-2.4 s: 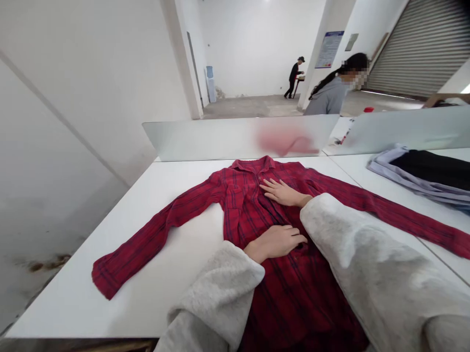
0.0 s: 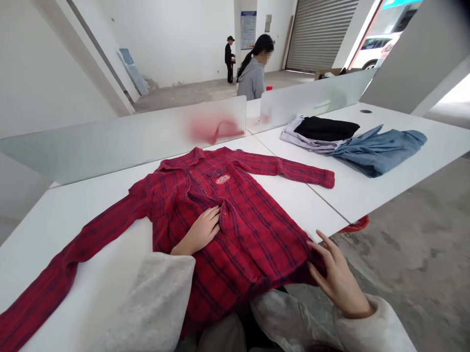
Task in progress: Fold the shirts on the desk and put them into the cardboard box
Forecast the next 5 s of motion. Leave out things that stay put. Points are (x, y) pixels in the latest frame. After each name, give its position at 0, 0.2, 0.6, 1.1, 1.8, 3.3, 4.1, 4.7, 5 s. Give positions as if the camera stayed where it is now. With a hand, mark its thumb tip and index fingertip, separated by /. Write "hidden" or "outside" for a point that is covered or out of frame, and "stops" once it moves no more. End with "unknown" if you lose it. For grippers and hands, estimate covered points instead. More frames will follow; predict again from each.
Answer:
left hand: (220, 225)/(226, 216) (219, 226)/(226, 217) (220, 226)/(226, 222) (225, 228)/(220, 234) (256, 284)/(250, 278) (251, 287)/(260, 256) (195, 201)/(198, 199) (190, 171)/(190, 173) (185, 167)/(185, 172)
right hand: (311, 260)/(305, 245) (306, 259)/(295, 246) (302, 258)/(293, 243) (315, 250)/(308, 242) (271, 308)/(259, 301) (319, 227)/(308, 215) (253, 290)/(233, 279) unknown

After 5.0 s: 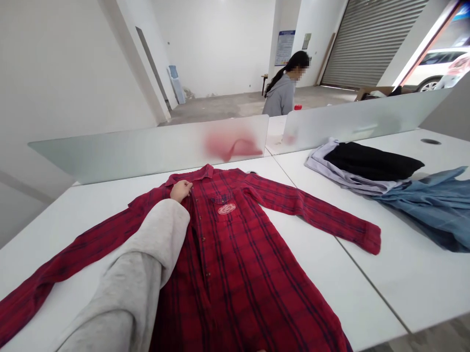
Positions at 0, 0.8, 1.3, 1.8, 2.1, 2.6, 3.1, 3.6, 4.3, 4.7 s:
red plaid shirt: (209, 249) (207, 259) (208, 257) (207, 256) (208, 257) (209, 258) (211, 256) (211, 253) (210, 255) (206, 263)
left hand: (192, 184)/(191, 189) (190, 201)/(191, 193) (182, 200)/(186, 201) (190, 188)/(194, 188) (197, 196)/(201, 192) (193, 197)/(197, 191) (194, 197)/(197, 188) (199, 190)/(199, 184) (204, 198)/(200, 189) (194, 315)/(203, 281)

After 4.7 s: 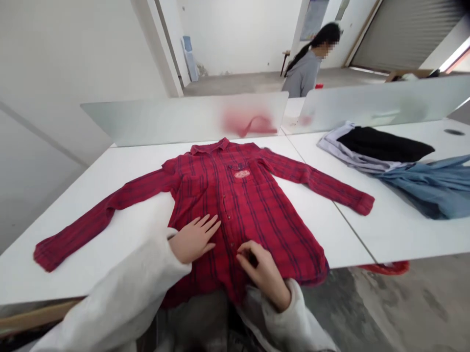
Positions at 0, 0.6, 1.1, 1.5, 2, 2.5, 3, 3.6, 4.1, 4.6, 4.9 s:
red plaid shirt: (226, 207) (225, 211) (227, 208) (228, 207) (230, 207) (231, 206) (230, 206) (227, 202) (219, 196) (218, 197) (216, 201)
left hand: (216, 240)/(222, 222) (198, 271)/(203, 250) (223, 207)/(228, 209) (229, 205)/(230, 207) (231, 204)/(230, 207) (234, 206)/(240, 200) (209, 188)/(200, 177) (209, 181)/(202, 169) (196, 168)/(199, 169) (193, 226)/(196, 211) (193, 282)/(191, 248)
right hand: (241, 256)/(239, 255) (297, 247)/(283, 230) (234, 227)/(224, 227) (233, 230)/(225, 231) (237, 228)/(228, 230) (236, 231)/(228, 227) (234, 233)/(224, 215) (226, 224)/(220, 207) (217, 213)/(214, 197) (219, 212)/(215, 197) (247, 243)/(240, 219)

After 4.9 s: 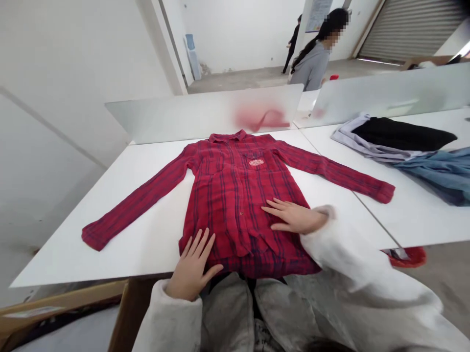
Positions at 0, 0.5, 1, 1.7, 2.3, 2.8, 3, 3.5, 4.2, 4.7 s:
left hand: (221, 264)/(217, 234) (213, 253)/(215, 234) (190, 262)/(196, 250) (181, 245)/(178, 244) (153, 204)/(147, 199) (177, 188)/(178, 182) (202, 200)/(205, 190) (192, 180)/(197, 173) (189, 177)/(190, 169) (192, 178)/(195, 174)
right hand: (269, 229)/(259, 207) (308, 252)/(293, 239) (325, 249)/(315, 229) (282, 189)/(269, 184) (219, 184)/(217, 173) (217, 184)/(215, 173) (217, 184)/(215, 173) (211, 238)/(199, 217) (222, 270)/(206, 250) (245, 235)/(249, 233)

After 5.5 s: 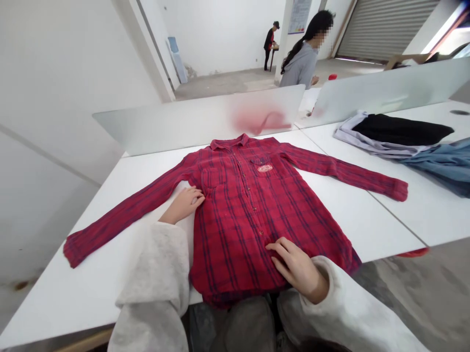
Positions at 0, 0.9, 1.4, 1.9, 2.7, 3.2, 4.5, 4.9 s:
left hand: (203, 199)/(204, 200) (264, 289)/(259, 269) unknown
right hand: (275, 255)/(266, 250) (225, 153)/(222, 153) (225, 148)/(225, 145) (234, 152)/(230, 144) (231, 145)/(227, 137) (235, 215)/(225, 200) stops

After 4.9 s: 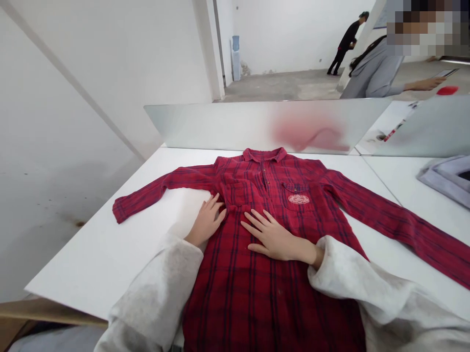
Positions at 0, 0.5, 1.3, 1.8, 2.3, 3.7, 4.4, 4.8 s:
red plaid shirt: (272, 233) (278, 232) (269, 226) (271, 230) (278, 237) (288, 251) (293, 258) (290, 255)
left hand: (225, 210)/(224, 204) (220, 294)/(225, 278) (212, 335)/(216, 309) (198, 324)/(214, 291) (204, 317)/(217, 308) (188, 315)/(203, 303) outside outside/(297, 351)
right hand: (248, 250)/(241, 224) (248, 186)/(247, 186) (264, 162)/(262, 153) (224, 197)/(222, 188) (284, 322)/(265, 289) outside outside/(325, 330) outside

